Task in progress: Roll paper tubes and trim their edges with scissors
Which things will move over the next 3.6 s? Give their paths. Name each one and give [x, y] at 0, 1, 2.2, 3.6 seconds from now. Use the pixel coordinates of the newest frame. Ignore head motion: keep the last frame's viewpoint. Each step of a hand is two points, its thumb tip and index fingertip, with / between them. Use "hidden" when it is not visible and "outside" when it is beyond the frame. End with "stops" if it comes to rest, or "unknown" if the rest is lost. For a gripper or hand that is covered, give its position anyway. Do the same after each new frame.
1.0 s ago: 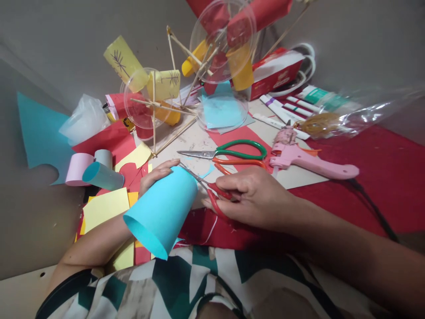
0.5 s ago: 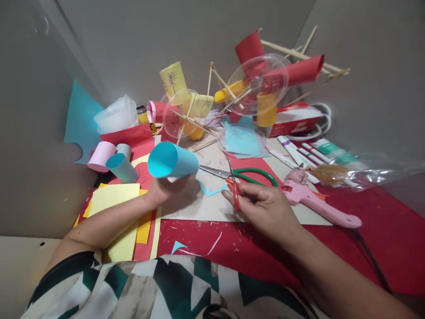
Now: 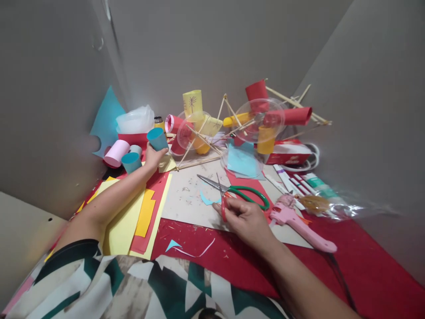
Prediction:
red-handled scissors: [222, 198] [231, 209] [280, 196] [275, 204]
left hand: [167, 149]/[157, 142] [228, 204]/[218, 202] [201, 215]/[194, 220] [196, 258]/[196, 258]
right hand: [213, 206]/[236, 219] [234, 215]/[233, 240] [286, 193]/[261, 219] [287, 198]/[257, 226]

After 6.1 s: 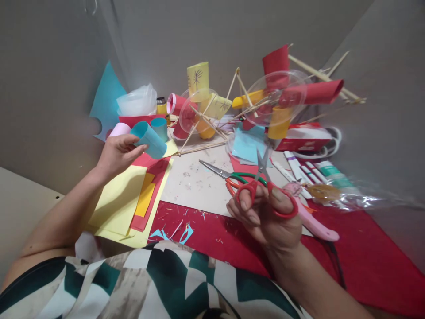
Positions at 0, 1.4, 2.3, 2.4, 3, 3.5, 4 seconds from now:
red-handled scissors: [263, 182] [259, 179] [266, 183] [262, 179] [255, 182] [244, 179] [242, 185]
curved blue paper scrap: [187, 234] [187, 234] [184, 261] hidden hidden hidden hidden
left hand: [149, 149]/[134, 154] [163, 158]/[165, 155] [175, 256]/[190, 235] [167, 259]/[180, 245] [147, 266]/[143, 267] [191, 201]/[197, 205] [234, 140]/[228, 145]
right hand: [274, 185]/[244, 209] [261, 181]/[240, 202] [268, 174]/[245, 192] [263, 172]/[243, 191] [249, 179]/[235, 197] [239, 180]/[226, 200] [227, 193]/[236, 206]

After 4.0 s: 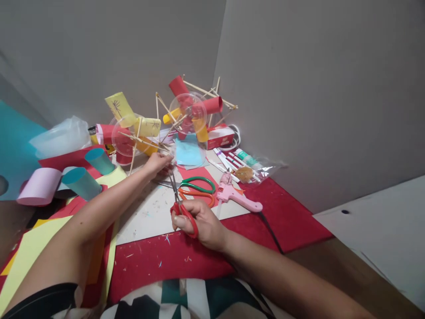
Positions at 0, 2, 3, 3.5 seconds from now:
red-handled scissors: [181, 207] [237, 193] [181, 254] [186, 264]
clear round plastic lid: [189, 154] [154, 193] [147, 199] [147, 199]
left hand: [174, 156]/[172, 162] [135, 198]/[134, 197] [130, 199]/[132, 199] [129, 198]/[131, 192]
right hand: [166, 225]/[184, 229] [229, 215]/[220, 223] [178, 287]/[195, 264] [185, 288]/[201, 266]

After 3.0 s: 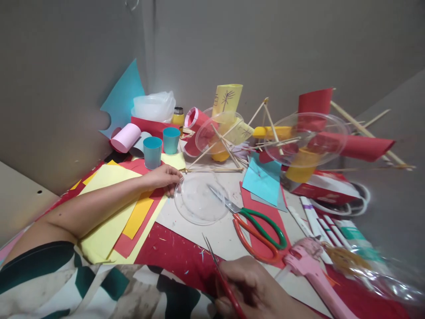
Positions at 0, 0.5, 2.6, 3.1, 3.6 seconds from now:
red-handled scissors: [224, 279] [219, 289] [254, 275] [254, 274] [256, 266]
left hand: [183, 183]/[184, 183] [182, 181]/[185, 177] [279, 297]/[248, 281] [279, 273]/[277, 274] [276, 255]/[259, 268]
right hand: [210, 309]/[239, 305] [210, 312]/[240, 310] [230, 309]/[241, 313] [243, 302]/[235, 311] [286, 300]/[247, 314]

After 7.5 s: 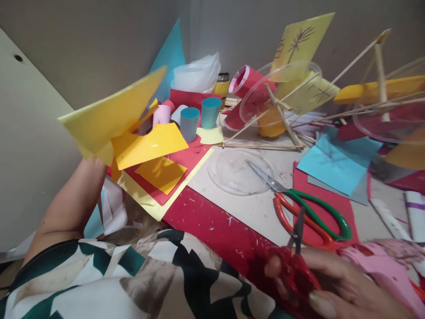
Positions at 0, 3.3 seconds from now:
red-handled scissors: [294, 259] [268, 250]
pink paper tube: [163, 114] [234, 152]
right hand: [299, 295]/[268, 274] [262, 279]/[277, 283]

